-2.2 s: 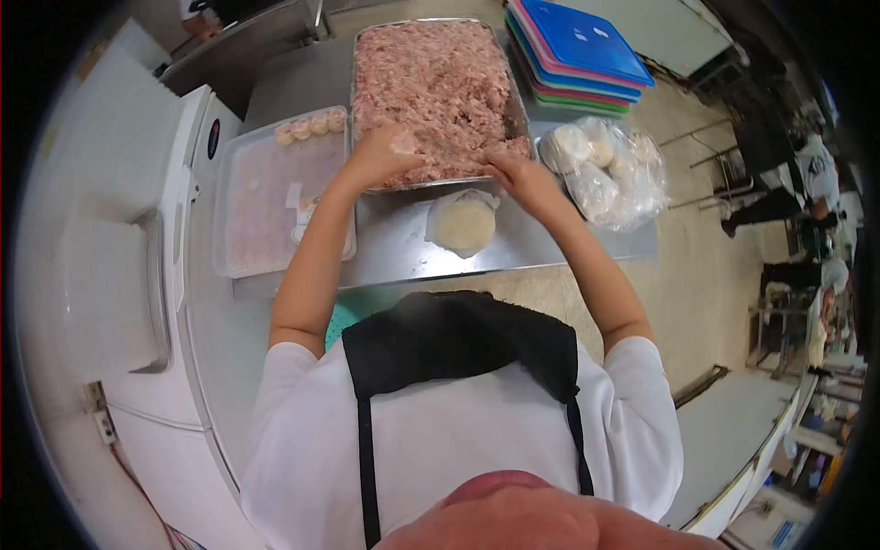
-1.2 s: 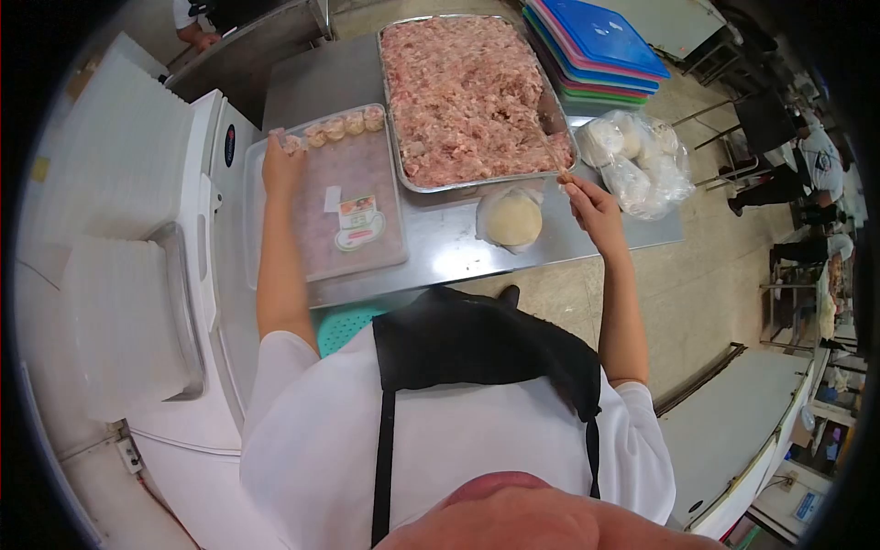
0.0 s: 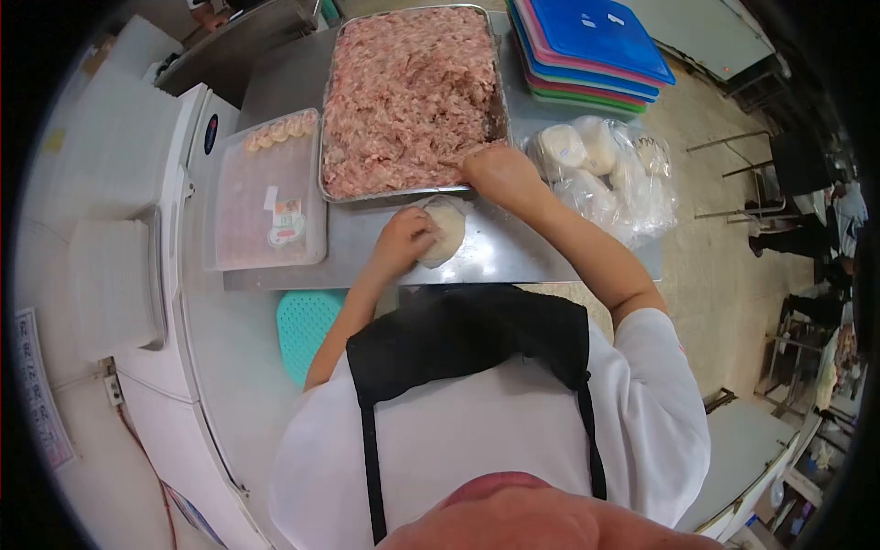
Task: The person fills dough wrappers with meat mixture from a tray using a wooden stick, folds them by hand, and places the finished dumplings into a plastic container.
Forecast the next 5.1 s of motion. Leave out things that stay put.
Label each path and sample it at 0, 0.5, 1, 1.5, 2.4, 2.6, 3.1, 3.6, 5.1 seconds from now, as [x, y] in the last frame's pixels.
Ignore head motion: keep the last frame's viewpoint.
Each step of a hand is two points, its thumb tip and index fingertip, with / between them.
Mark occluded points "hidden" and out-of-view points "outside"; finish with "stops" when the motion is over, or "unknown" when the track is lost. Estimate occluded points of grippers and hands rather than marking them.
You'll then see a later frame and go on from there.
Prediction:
wooden spreading stick: [454, 165] [447, 151] [441, 137] [433, 121] [406, 121] [420, 135] [434, 161] [392, 143] [424, 158]
dumpling wrapper / dumpling: hidden [416, 222] [410, 224] [396, 128] [366, 126] [368, 133] [328, 138] [363, 131] [382, 154]
left hand: [435, 239]/[434, 231] [398, 208]/[410, 207] [406, 209]/[418, 206] [358, 103]/[387, 95] [321, 117]/[360, 98] [324, 127]/[359, 108] [297, 144]/[314, 119] [309, 121]/[350, 106] [406, 170]/[403, 132]
right hand: [470, 172]/[478, 171] [465, 168]/[468, 166] [472, 145]/[484, 147] [448, 133]/[449, 126] [438, 143]/[436, 134] [468, 149]/[459, 136] [460, 170]/[465, 168] [439, 156]/[435, 141] [472, 167]/[459, 158]

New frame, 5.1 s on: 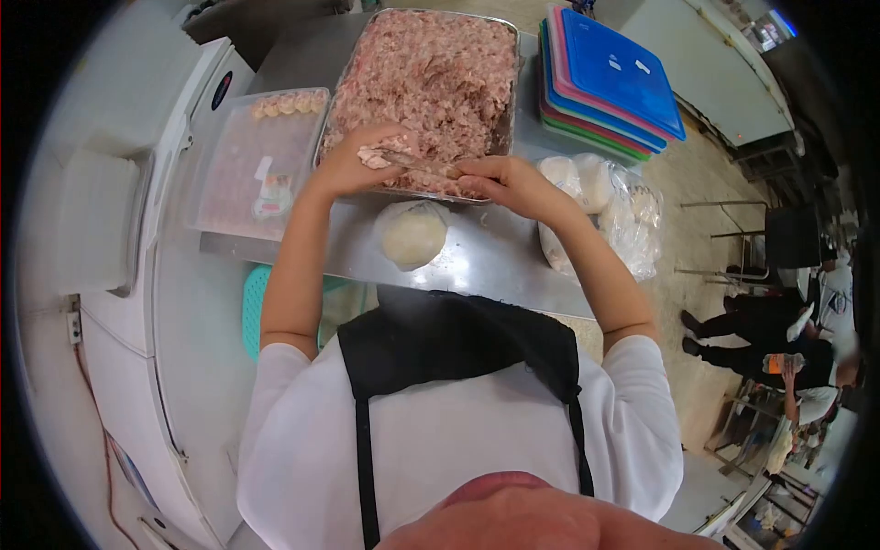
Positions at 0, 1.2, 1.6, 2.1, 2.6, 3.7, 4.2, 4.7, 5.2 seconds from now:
wooden spreading stick: [424, 165] [443, 159] [433, 130] [432, 167] [440, 167] [413, 168] [305, 177] [368, 209] [467, 254]
dumpling wrapper / dumpling: [384, 153] [390, 156] [375, 139] [383, 152] [402, 159] [371, 156] [274, 179] [231, 163] [244, 110]
left hand: [404, 174]/[409, 135] [410, 163]/[407, 150] [369, 112]/[404, 134] [412, 165]/[416, 145] [414, 164]/[413, 144] [396, 182]/[395, 135] [300, 197]/[306, 166] [245, 169]/[245, 152] [256, 105]/[240, 81]
right hand: [468, 184]/[458, 173] [482, 184]/[479, 170] [475, 182]/[475, 158] [476, 195]/[470, 176] [488, 190]/[478, 174] [460, 196]/[457, 181] [352, 208]/[359, 187] [385, 249]/[392, 231] [460, 309]/[464, 297]

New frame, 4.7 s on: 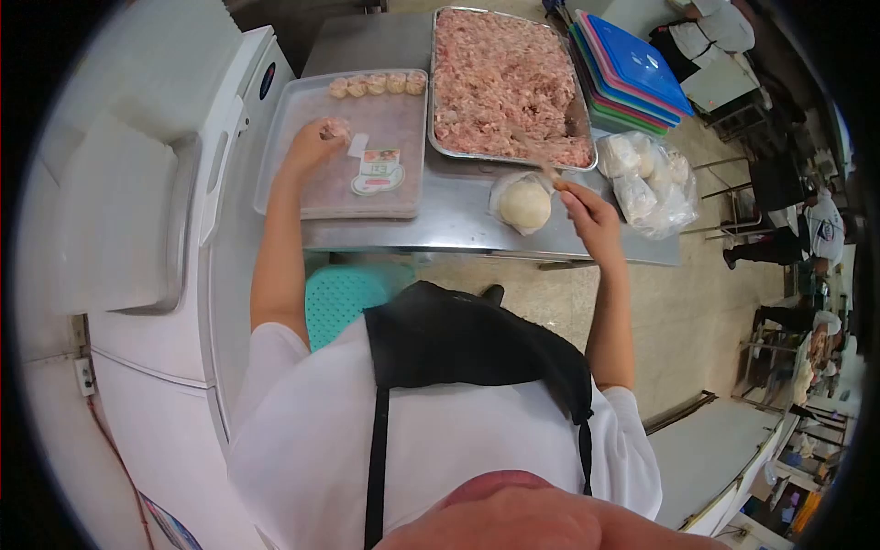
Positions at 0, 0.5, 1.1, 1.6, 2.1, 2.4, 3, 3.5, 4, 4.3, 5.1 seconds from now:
wooden spreading stick: [539, 164] [610, 200] [578, 130] [562, 143] [562, 146] [562, 132] [562, 104] [574, 118] [593, 113] [582, 134] [608, 120]
dumpling wrapper / dumpling: [334, 131] [323, 89] stops
dumpling wrapper / dumpling: hidden hidden hidden hidden [534, 187] [492, 141] [548, 92] [515, 97] [551, 94] [541, 131] [541, 115]
left hand: [343, 141]/[338, 126] [329, 87]/[309, 60] [370, 93]/[371, 59] [546, 211]/[544, 199] [534, 168]/[533, 168] [488, 122]/[488, 118] [517, 63]/[544, 68] [498, 59]/[519, 75] [570, 108]/[554, 72] [556, 145]/[562, 124] [565, 129]/[552, 95]
right hand: [565, 195]/[559, 183] [617, 242]/[609, 236] [602, 138]/[610, 143] [573, 144]/[578, 152] [575, 151]/[578, 152] [588, 131]/[590, 133] [575, 121]/[566, 115] [603, 140]/[599, 133] [619, 134]/[607, 142] [612, 153]/[597, 152] [633, 138]/[620, 127]

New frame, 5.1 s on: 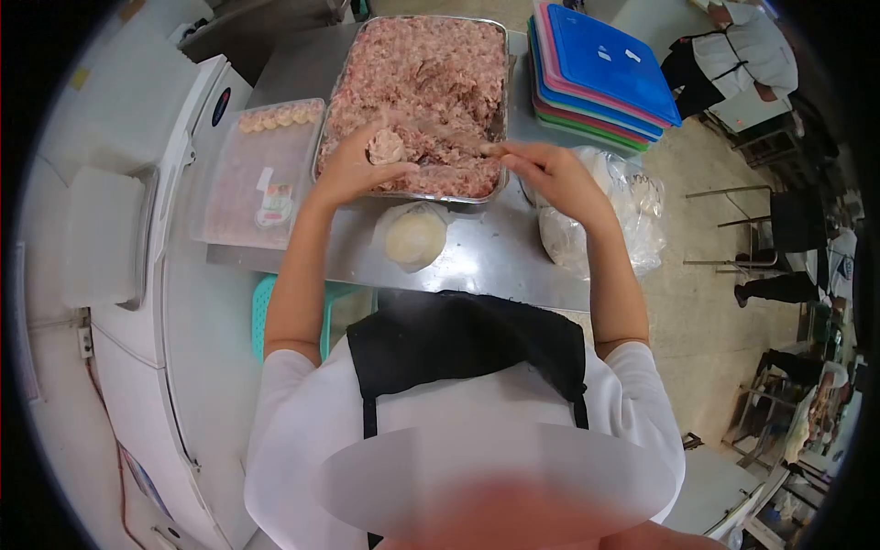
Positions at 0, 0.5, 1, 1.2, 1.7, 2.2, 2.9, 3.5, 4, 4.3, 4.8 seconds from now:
wooden spreading stick: [470, 142] [403, 149] [350, 159] [375, 166] [383, 179] [355, 132] [489, 137] [446, 175] [406, 159] [410, 147] [454, 148]
dumpling wrapper / dumpling: [386, 147] [377, 141] [260, 143] [236, 142] [241, 121] stops
dumpling wrapper / dumpling: hidden hidden hidden hidden hidden hidden [419, 234] [370, 198] [371, 133] [362, 135] [386, 121]
left hand: [407, 163]/[399, 121] [382, 160]/[380, 118] [266, 158]/[264, 144] [240, 146]/[232, 136] [245, 123]/[230, 102] [347, 174]/[357, 145] [411, 234]/[417, 228] [358, 183]/[370, 175] [328, 117]/[368, 106] [328, 109]/[373, 107] [357, 112]/[371, 100]
right hand: [507, 163]/[496, 148] [454, 174]/[452, 153] [368, 177]/[375, 160] [383, 187]/[391, 174] [391, 199]/[401, 189] [389, 165]/[391, 151] [508, 142]/[510, 143] [455, 177]/[458, 181] [442, 182]/[443, 171] [455, 170]/[454, 154] [469, 151]/[467, 158]

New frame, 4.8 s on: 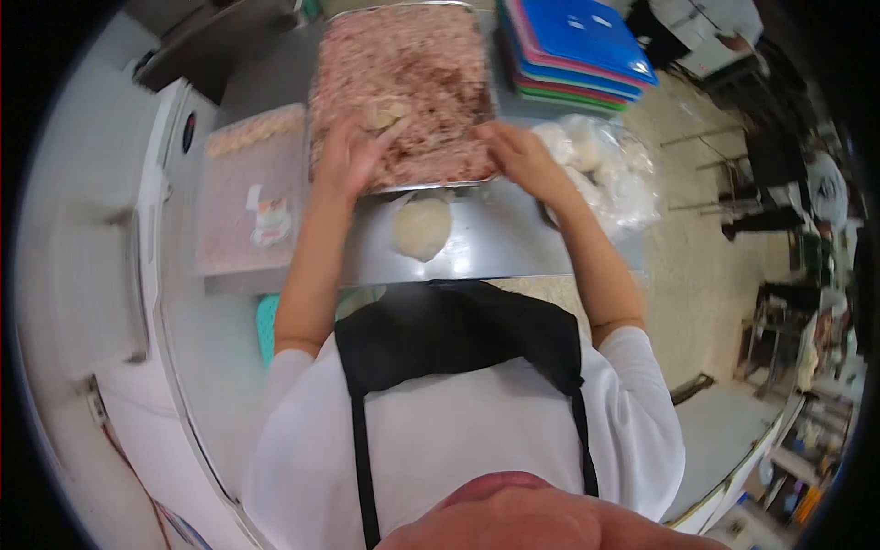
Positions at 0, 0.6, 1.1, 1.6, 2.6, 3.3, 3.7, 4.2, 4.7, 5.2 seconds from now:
wooden spreading stick: [461, 133] [447, 152] [481, 147] [432, 145] [396, 130] [383, 177] [375, 182] [378, 181] [434, 168] [458, 119]
dumpling wrapper / dumpling: [385, 114] [390, 155] [387, 138] [390, 147] [344, 148] [203, 158] stops
left hand: [356, 108]/[363, 95] [405, 159]/[401, 133] [408, 153]/[380, 109] [419, 156]/[401, 140] [360, 162]/[345, 127] [208, 167]/[196, 157] [201, 164]/[193, 149] [194, 160]/[186, 144] [193, 139]/[191, 142] [394, 99]/[436, 113]
right hand: [479, 134]/[474, 142] [487, 174]/[472, 162] [514, 158]/[508, 148] [486, 165]/[481, 154] [456, 160]/[452, 139] [403, 211]/[411, 198] [391, 220]/[398, 209] [392, 209]/[399, 199] [454, 201]/[461, 191] [484, 136]/[483, 128]

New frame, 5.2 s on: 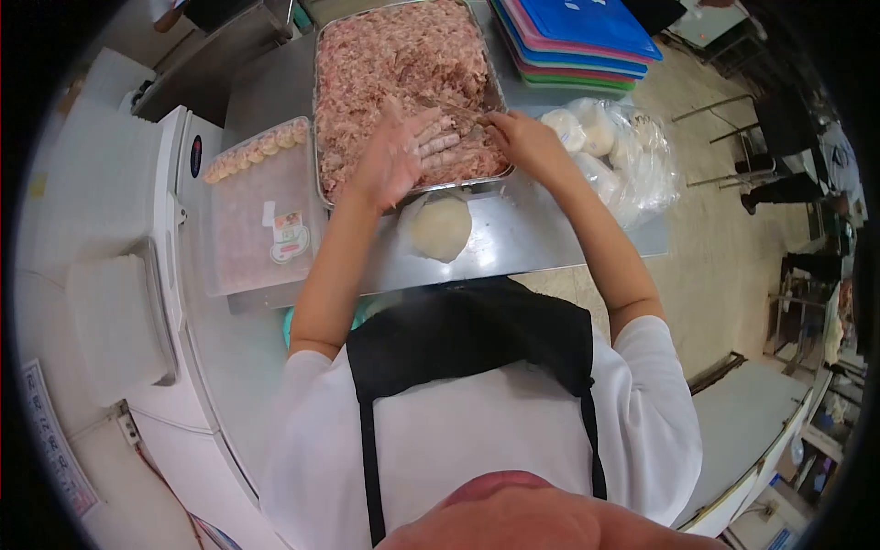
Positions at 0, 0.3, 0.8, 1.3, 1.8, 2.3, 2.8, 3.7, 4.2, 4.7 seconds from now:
wooden spreading stick: [465, 114] [462, 126] [459, 146] [455, 153] [449, 156] [443, 134] [410, 132] [455, 150] [458, 163] [388, 168]
dumpling wrapper / dumpling: hidden hidden [452, 219] [374, 172] [340, 120] [393, 117] [376, 118] [414, 157] [424, 155] [339, 171]
left hand: [396, 102]/[442, 112] [463, 215]/[463, 190] [446, 221]/[448, 212] [350, 161]/[361, 150] [321, 111]/[327, 100] [338, 101]/[383, 87] [322, 101]/[360, 83] [431, 172]/[415, 146] [443, 179]/[440, 152] [362, 188]/[350, 148]
right hand: [493, 129]/[491, 121] [475, 160]/[479, 157] [479, 149]/[481, 146] [483, 153]/[492, 155] [470, 155]/[483, 158] [479, 151]/[475, 136] [467, 145]/[459, 129] [507, 161]/[496, 149] [517, 170]/[503, 159] [448, 175]/[437, 154]

